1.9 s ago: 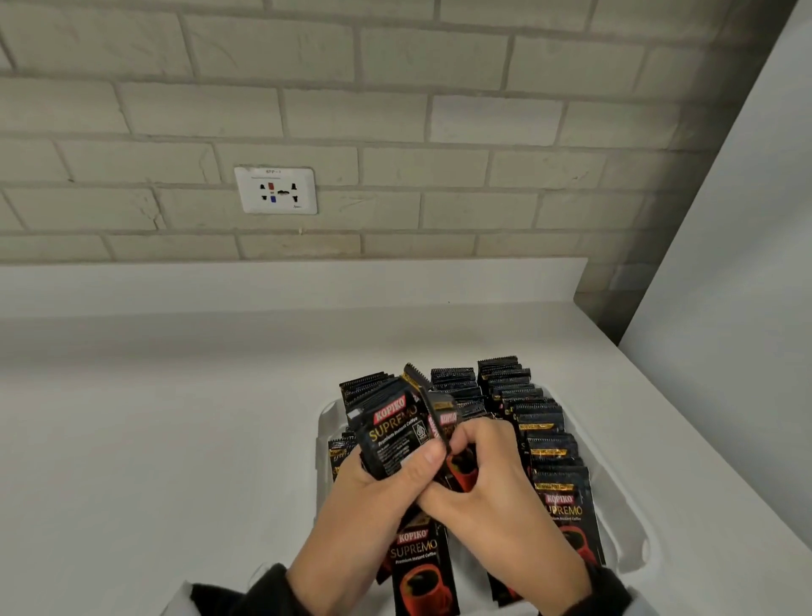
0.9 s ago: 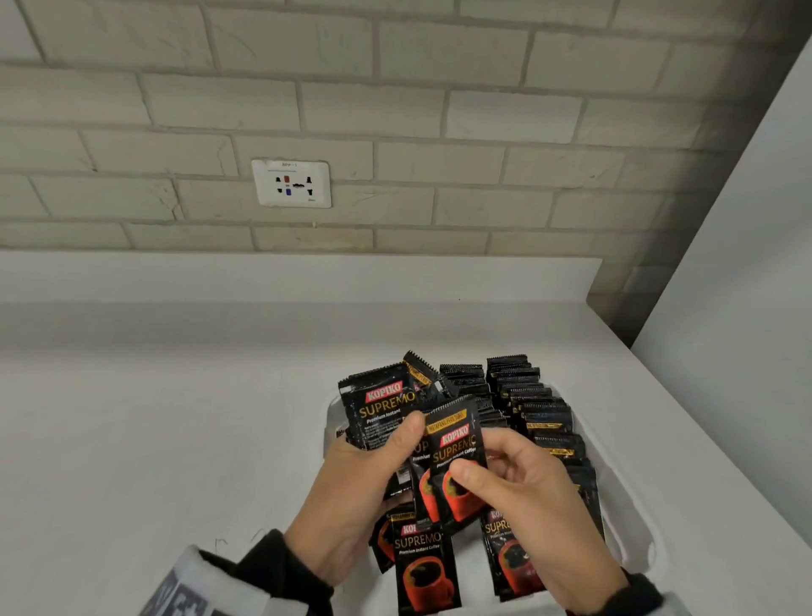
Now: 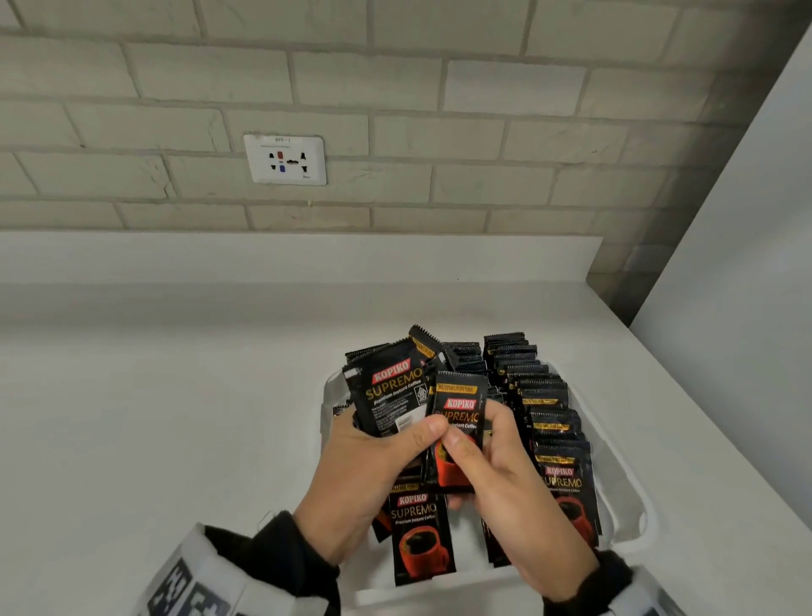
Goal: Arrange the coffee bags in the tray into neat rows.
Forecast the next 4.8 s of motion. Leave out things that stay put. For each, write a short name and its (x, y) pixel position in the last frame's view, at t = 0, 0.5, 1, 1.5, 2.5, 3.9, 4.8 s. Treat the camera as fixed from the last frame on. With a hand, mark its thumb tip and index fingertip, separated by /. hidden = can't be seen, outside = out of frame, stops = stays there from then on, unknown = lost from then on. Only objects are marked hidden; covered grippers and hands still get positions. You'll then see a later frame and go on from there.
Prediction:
black Kopiko coffee sachet: (459, 429) (473, 367) (416, 529) stops
bunch of black Kopiko coffee sachets: (396, 386) (343, 317) (217, 320) (258, 338) (465, 418) (447, 400) (479, 417)
left hand: (443, 423)/(440, 395) (373, 338)/(383, 316) (254, 315)/(273, 317) (285, 335)/(303, 339) (495, 431)/(498, 417) (452, 411)/(458, 395) (509, 416)/(509, 442)
right hand: (442, 425)/(444, 402) (483, 341)/(484, 311) (415, 503)/(412, 481) (406, 452)/(400, 447) (470, 443)/(494, 399) (485, 395)/(497, 381) (524, 379)/(492, 391)

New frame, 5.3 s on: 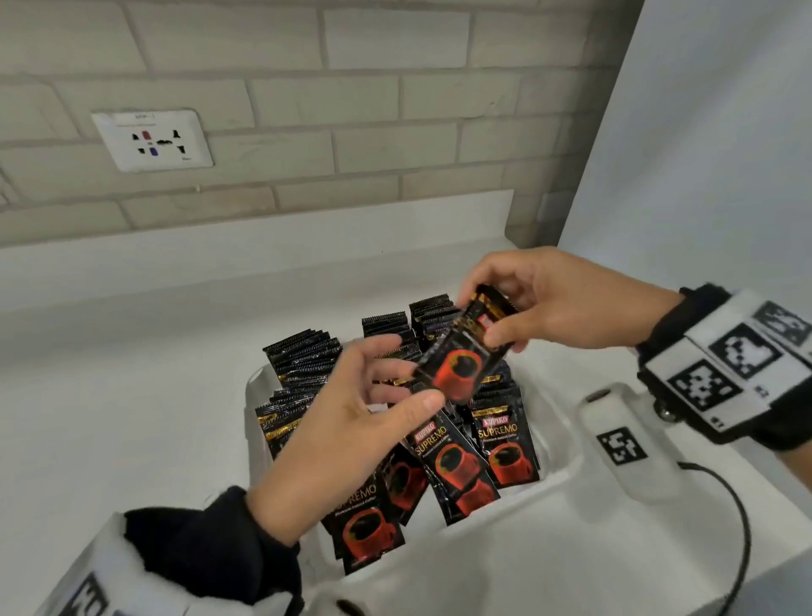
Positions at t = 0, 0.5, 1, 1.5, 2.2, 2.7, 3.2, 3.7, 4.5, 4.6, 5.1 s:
bunch of black Kopiko coffee sachets: (467, 349) (508, 438) (496, 415) (508, 427) (513, 447) (519, 436) (510, 433) hidden hidden hidden hidden
row of black coffee sachets: (299, 387) (299, 387) (299, 387) (299, 387) (299, 387) (299, 387) (299, 387) (299, 387) (307, 412) stops
row of black coffee sachets: (393, 345) (393, 345) (412, 356) (418, 364) (399, 377) (374, 339) stops
left hand: (451, 391)/(411, 333) (428, 430)/(426, 393) (434, 428)/(423, 395) (431, 418)/(419, 385) (337, 460)/(326, 440) (318, 477)/(311, 462) (320, 543)/(321, 501) (338, 519)/(342, 489) (335, 507)/(314, 429) (329, 509)/(307, 422) (339, 494)/(324, 411)
right hand: (479, 340)/(457, 307) (505, 426)/(475, 392) (497, 393)/(476, 369) (484, 381)/(461, 359) (434, 438)/(418, 408) (501, 416)/(509, 397) (485, 389)/(467, 358) (371, 416)/(369, 394) (364, 419)/(371, 423) (359, 415)/(366, 420) (355, 417)/(360, 422)

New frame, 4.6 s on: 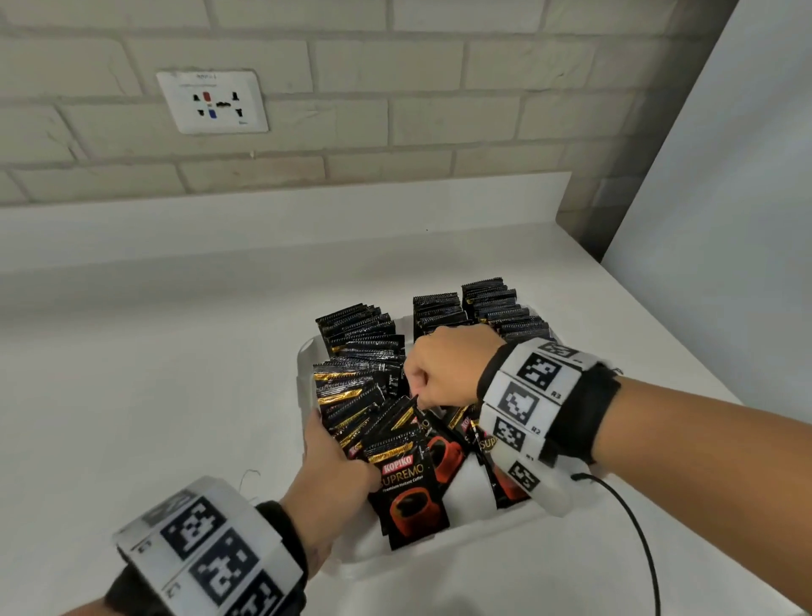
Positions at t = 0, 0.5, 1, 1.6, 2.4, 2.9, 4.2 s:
row of black coffee sachets: (362, 384) (369, 385) (371, 384) (377, 382) (379, 379) (385, 380) (388, 371)
left hand: (378, 482)/(359, 396) (388, 469)/(378, 387) (382, 456)/(370, 410) (395, 410)/(380, 381) (330, 300)/(378, 322) (356, 316)/(407, 326) (356, 310)/(414, 321)
right hand: (410, 394)/(417, 399) (406, 395)/(413, 401) (426, 375)/(409, 343) (431, 380)/(423, 329) (394, 307)/(396, 327) (391, 307)/(387, 337) (396, 270)/(395, 317)

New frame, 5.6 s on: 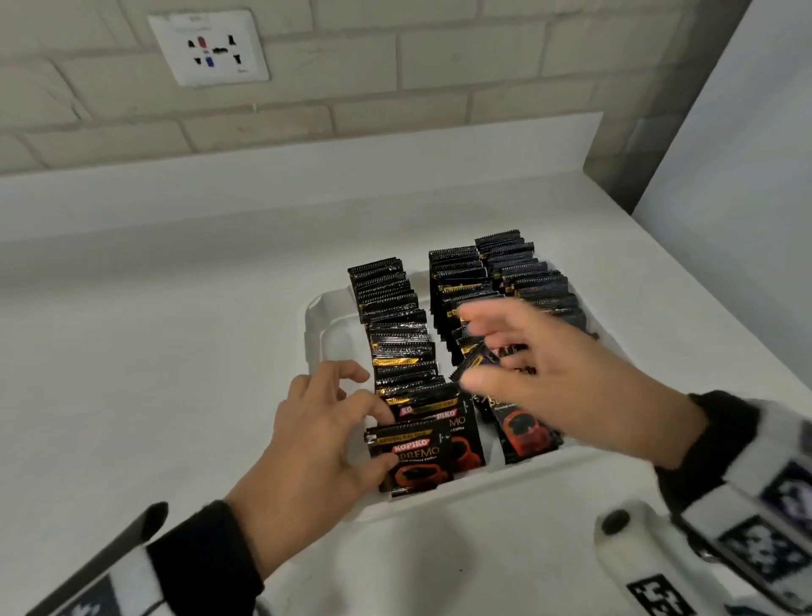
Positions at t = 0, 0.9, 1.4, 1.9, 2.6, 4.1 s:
black Kopiko coffee sachet: (411, 458) (446, 442) (613, 359) (585, 381) (580, 366) (580, 366)
black Kopiko coffee sachet: hidden (403, 448) (539, 395) (536, 416) (527, 412) (527, 412)
left hand: (406, 484)/(398, 425) (401, 439)/(401, 434) (517, 367)/(503, 369) (513, 402)/(520, 370) (444, 362)/(389, 319) (420, 393)/(393, 343)
right hand: (450, 377)/(440, 302) (423, 415)/(418, 404) (597, 342)/(598, 332) (567, 385)/(578, 348) (511, 421)/(477, 382) (420, 409)/(390, 395)

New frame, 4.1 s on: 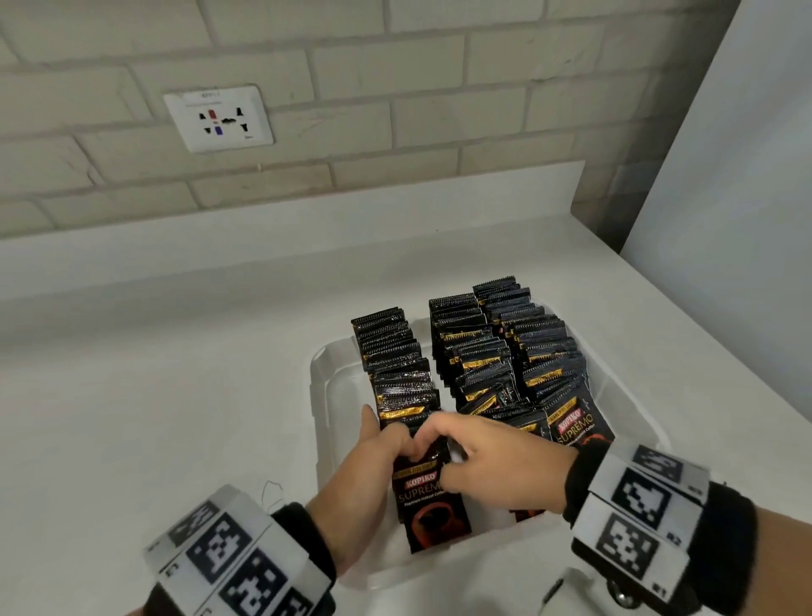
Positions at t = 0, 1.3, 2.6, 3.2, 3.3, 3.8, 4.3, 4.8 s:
black Kopiko coffee sachet: (538, 464) (538, 464) (538, 464) (538, 464) (538, 464) (538, 464) (538, 464) (541, 480)
row of black coffee sachets: (400, 387) (382, 336) stops
row of black coffee sachets: (475, 361) (488, 366) (476, 364) (474, 366) (474, 366) (477, 375) (495, 384) (471, 370)
left hand: (429, 446)/(399, 393) (465, 311)/(480, 332) (442, 267)/(449, 306) (433, 281)/(420, 305) (431, 282)/(416, 306) (444, 265)/(418, 310) (510, 277)/(486, 263) (556, 464)/(539, 459)
right hand: (430, 464)/(399, 450) (503, 306)/(501, 310) (482, 269)/(477, 311) (470, 258)/(467, 307) (467, 260)/(467, 308) (490, 249)/(480, 300) (544, 426)/(507, 371) (536, 468)/(471, 353)

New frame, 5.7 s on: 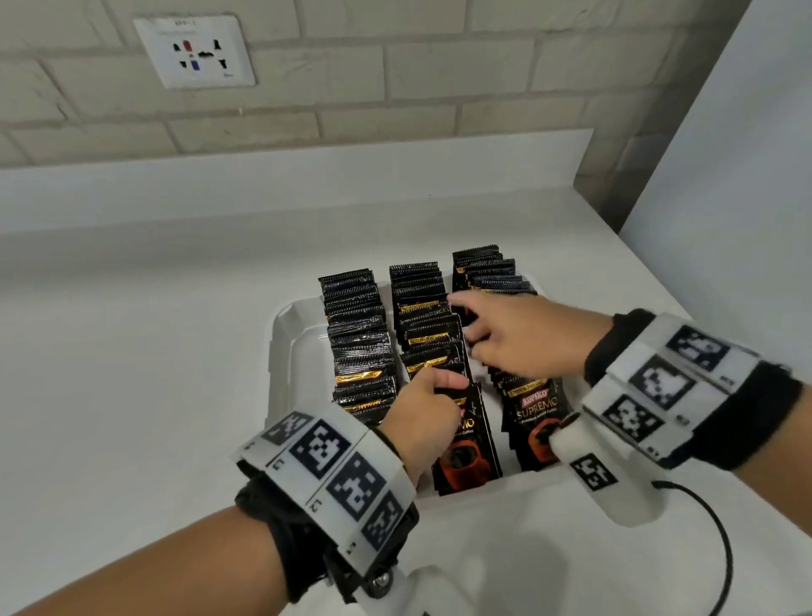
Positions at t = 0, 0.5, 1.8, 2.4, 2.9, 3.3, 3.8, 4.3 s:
black Kopiko coffee sachet: (462, 442) (466, 441) (453, 439) (439, 398) (445, 420) (450, 438) (443, 431) (443, 431)
left hand: (449, 420)/(473, 387) (452, 348)/(420, 337) (326, 176)/(351, 192) (366, 367)/(363, 358) (333, 429)/(330, 436) (357, 432)/(363, 394) (298, 409)/(285, 366) (267, 414)/(260, 367)
right hand: (464, 344)/(442, 294) (446, 261)/(452, 286) (457, 451)/(445, 478) (442, 428)/(443, 445) (443, 444)/(417, 464) (465, 446)/(428, 463) (562, 375)/(532, 383) (568, 435)/(554, 393)

